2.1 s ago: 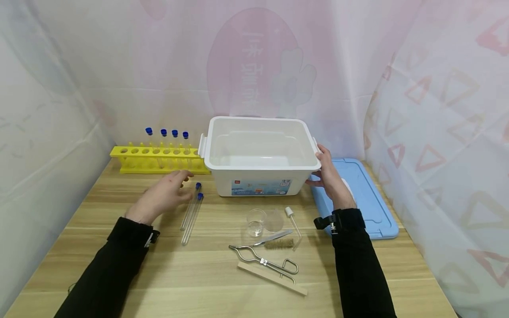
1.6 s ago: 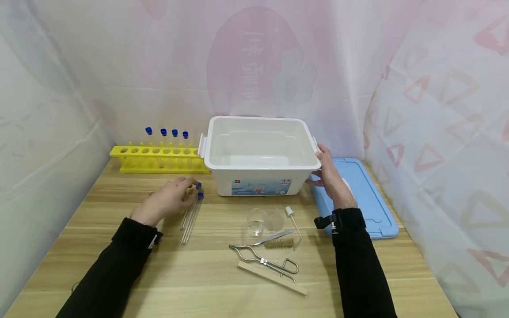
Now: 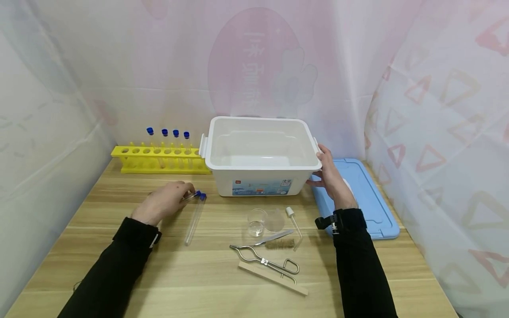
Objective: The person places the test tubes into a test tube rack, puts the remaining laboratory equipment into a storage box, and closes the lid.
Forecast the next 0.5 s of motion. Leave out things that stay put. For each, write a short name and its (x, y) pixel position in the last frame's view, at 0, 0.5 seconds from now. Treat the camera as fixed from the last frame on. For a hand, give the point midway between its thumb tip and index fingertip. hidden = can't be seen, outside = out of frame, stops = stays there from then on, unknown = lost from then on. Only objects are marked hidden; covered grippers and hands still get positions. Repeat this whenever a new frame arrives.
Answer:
clear test tube with blue cap: (185, 200) (180, 185)
left hand: (186, 197) (182, 181)

